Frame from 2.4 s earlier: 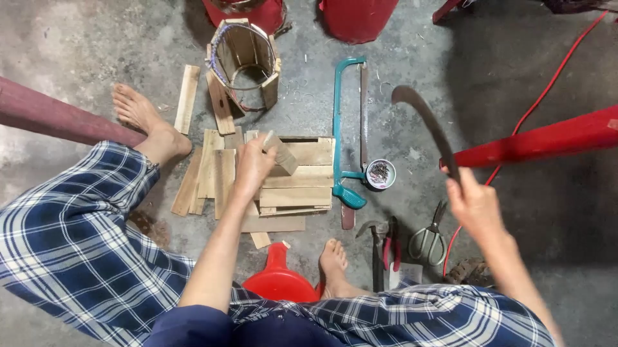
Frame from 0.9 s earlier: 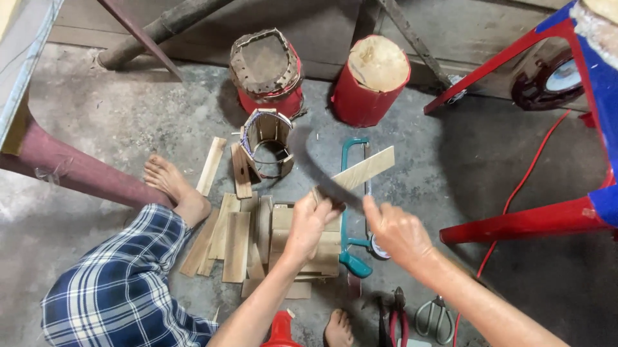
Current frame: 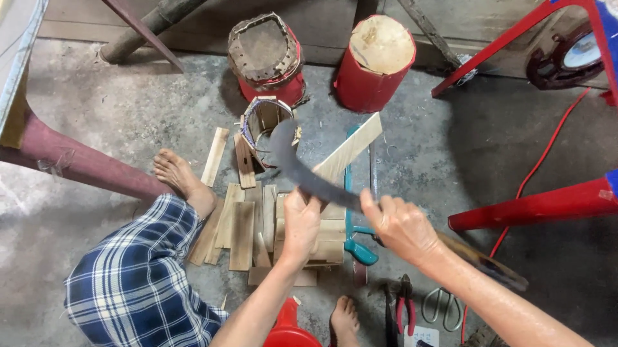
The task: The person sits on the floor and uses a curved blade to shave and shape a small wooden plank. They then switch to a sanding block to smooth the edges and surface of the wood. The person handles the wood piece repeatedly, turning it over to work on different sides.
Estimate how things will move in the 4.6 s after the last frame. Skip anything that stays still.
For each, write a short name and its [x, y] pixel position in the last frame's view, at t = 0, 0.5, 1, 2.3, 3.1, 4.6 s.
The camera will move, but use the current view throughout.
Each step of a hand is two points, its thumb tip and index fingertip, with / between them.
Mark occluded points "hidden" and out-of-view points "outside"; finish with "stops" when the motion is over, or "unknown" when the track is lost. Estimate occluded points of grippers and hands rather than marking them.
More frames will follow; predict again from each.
curved machete with wooden handle: [348, 200] [352, 197] [382, 178] [418, 180] [380, 211] [371, 215]
small light wooden plank: [340, 159] [338, 158] [339, 170] [347, 150] [347, 160] [350, 177]
left hand: [320, 192]/[326, 179] [316, 193]/[321, 180] [291, 185]/[283, 166] [333, 151]/[355, 165] [330, 174]/[338, 175] [344, 185]/[350, 173]
right hand: [382, 207]/[366, 191] [387, 209]/[371, 193] [409, 199]/[395, 180] [432, 203]/[427, 193] [402, 216]/[403, 218] [399, 217]/[394, 217]

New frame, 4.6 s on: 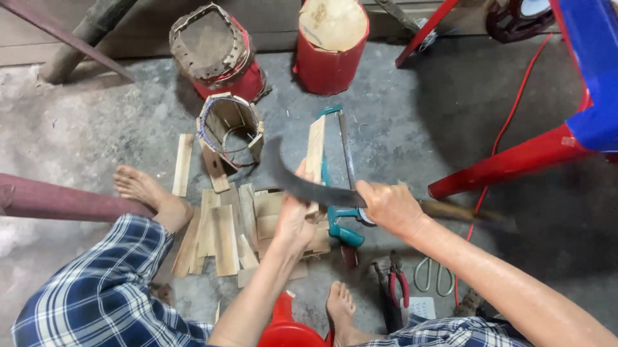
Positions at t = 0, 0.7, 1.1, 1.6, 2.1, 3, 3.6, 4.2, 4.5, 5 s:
curved machete with wooden handle: [346, 198] [354, 186] [368, 169] [359, 194] [360, 192] [360, 194] [361, 193] [361, 196] [359, 194] [370, 177]
small light wooden plank: [315, 164] [316, 170] [317, 167] [311, 163] [312, 163] [313, 164] [313, 164] [313, 167] [308, 166] [327, 177]
left hand: [309, 173]/[315, 160] [310, 176]/[320, 178] [312, 180]/[313, 160] [308, 175]/[308, 162] [311, 177]/[300, 155] [310, 176]/[301, 157] [310, 176]/[304, 156] [308, 178]/[304, 158] [305, 177]/[301, 160] [322, 190]/[319, 172]
right hand: [373, 196]/[369, 196] [377, 189]/[374, 189] [375, 176]/[383, 182] [380, 196]/[380, 199] [380, 200]/[380, 198] [377, 203]/[380, 200] [379, 203]/[380, 202] [378, 205]/[381, 204] [379, 202]/[383, 199] [383, 189]/[392, 187]

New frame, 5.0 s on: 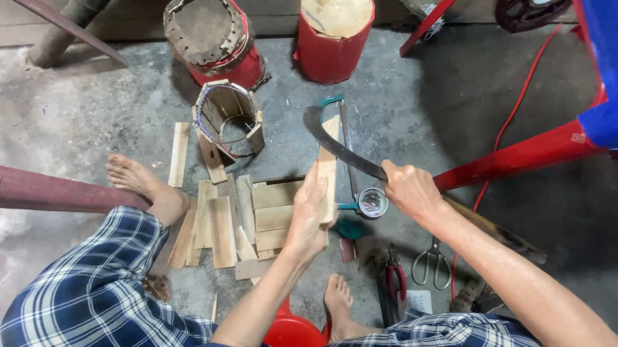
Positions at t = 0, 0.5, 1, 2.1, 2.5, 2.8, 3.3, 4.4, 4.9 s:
curved machete with wooden handle: [372, 170] [370, 160] [358, 175] [344, 186] [353, 168] [352, 147] [343, 158] [351, 146] [334, 166]
small light wooden plank: [327, 170] [326, 174] [321, 171] [315, 166] [314, 162] [316, 160] [300, 155] [306, 155] [290, 148]
left hand: [323, 183]/[320, 164] [317, 185]/[317, 167] [313, 182]/[316, 164] [307, 178]/[315, 173] [309, 176]/[313, 157] [311, 176]/[314, 155] [292, 163]/[301, 151] [299, 167]/[310, 150] [290, 166]/[293, 162]
right hand: [385, 182]/[393, 180] [395, 163]/[393, 169] [382, 175]/[379, 177] [366, 183]/[365, 185] [375, 170]/[374, 172] [371, 153]/[371, 156] [367, 163]/[362, 162] [371, 155]/[369, 157] [353, 169]/[353, 168]

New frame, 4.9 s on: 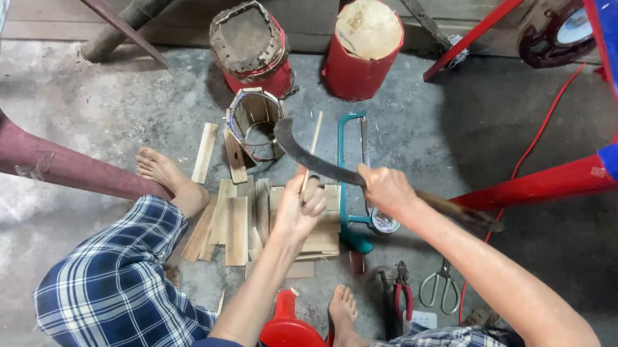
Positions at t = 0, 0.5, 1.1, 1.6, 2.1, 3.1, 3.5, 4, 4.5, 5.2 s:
curved machete with wooden handle: [350, 176] [362, 165] [366, 167] [364, 172] [354, 190] [382, 162] [383, 160] [390, 175] [375, 186] [361, 201]
small light wooden plank: [312, 154] [319, 159] [321, 161] [331, 165] [328, 164] [312, 162] [323, 159] [356, 205] [330, 170] [327, 171]
left hand: [310, 171]/[313, 168] [307, 173]/[305, 189] [304, 181]/[308, 197] [332, 207]/[339, 188] [331, 204]/[333, 194] [338, 183]/[329, 173] [311, 172]/[328, 174] [345, 214]/[360, 195] [327, 184]/[332, 173] [324, 183]/[334, 177]
right hand: [368, 182]/[367, 180] [380, 174]/[378, 175] [382, 176]/[382, 172] [388, 175]/[386, 175] [378, 185]/[373, 187] [352, 189]/[352, 171] [364, 178]/[367, 178] [388, 166]/[375, 164] [382, 189]/[373, 189] [379, 208]/[380, 201]

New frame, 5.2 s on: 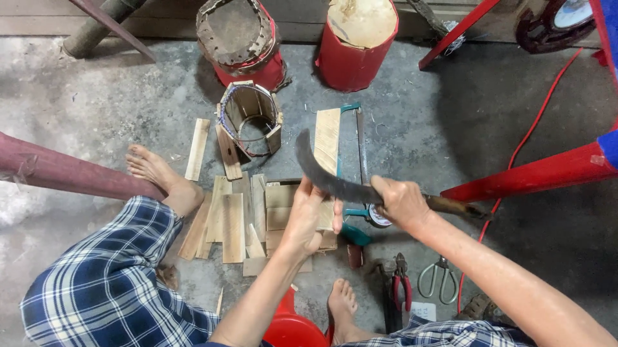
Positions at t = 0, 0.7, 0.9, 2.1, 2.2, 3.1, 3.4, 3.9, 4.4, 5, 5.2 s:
curved machete with wooden handle: [361, 194] [373, 164] [369, 160] [380, 160] [375, 164] [356, 188] [357, 187] [364, 179] [361, 180] [369, 174] [369, 175]
small light wooden plank: [325, 166] [334, 173] [331, 173] [343, 175] [339, 172] [329, 167] [331, 168] [334, 171] stops
left hand: [322, 178]/[332, 171] [333, 184]/[335, 165] [328, 184]/[325, 165] [334, 182]/[356, 171] [329, 178]/[350, 170] [321, 178]/[330, 186] [323, 176]/[326, 191] [325, 187]/[327, 199] [323, 189]/[318, 206] [326, 189]/[331, 198] [327, 188]/[332, 197]
right hand: [379, 201]/[380, 194] [386, 176]/[386, 174] [384, 177]/[385, 175] [394, 168]/[396, 172] [390, 174]/[392, 174] [374, 183]/[373, 185] [377, 187]/[377, 187] [381, 184]/[382, 181] [382, 184]/[383, 183] [385, 187]/[388, 179] [383, 189]/[384, 182]

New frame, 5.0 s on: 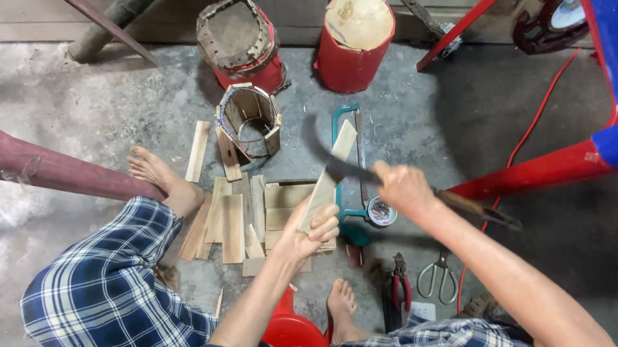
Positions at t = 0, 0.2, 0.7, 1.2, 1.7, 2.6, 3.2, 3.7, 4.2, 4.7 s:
curved machete with wooden handle: [365, 176] [365, 177] [375, 166] [360, 182] [386, 156] [383, 156] [368, 181] [380, 155] [366, 179] [388, 150]
small light wooden plank: [328, 176] [329, 175] [333, 177] [330, 171] [335, 171] [336, 179] [333, 176] [338, 181] [333, 179] [340, 180]
left hand: [322, 192]/[327, 201] [322, 191]/[327, 200] [327, 186]/[330, 199] [320, 189]/[328, 196] [326, 181]/[339, 173] [331, 188]/[338, 171] [327, 187]/[329, 170] [333, 192]/[338, 174] [330, 190]/[332, 171] [337, 193]/[338, 172]
right hand: [381, 189]/[384, 181] [379, 191]/[380, 185] [395, 173]/[397, 172] [380, 182]/[381, 184] [385, 161]/[390, 176] [394, 170]/[401, 166] [388, 187]/[387, 184] [391, 170]/[396, 163] [384, 187]/[385, 184] [401, 164]/[404, 160]

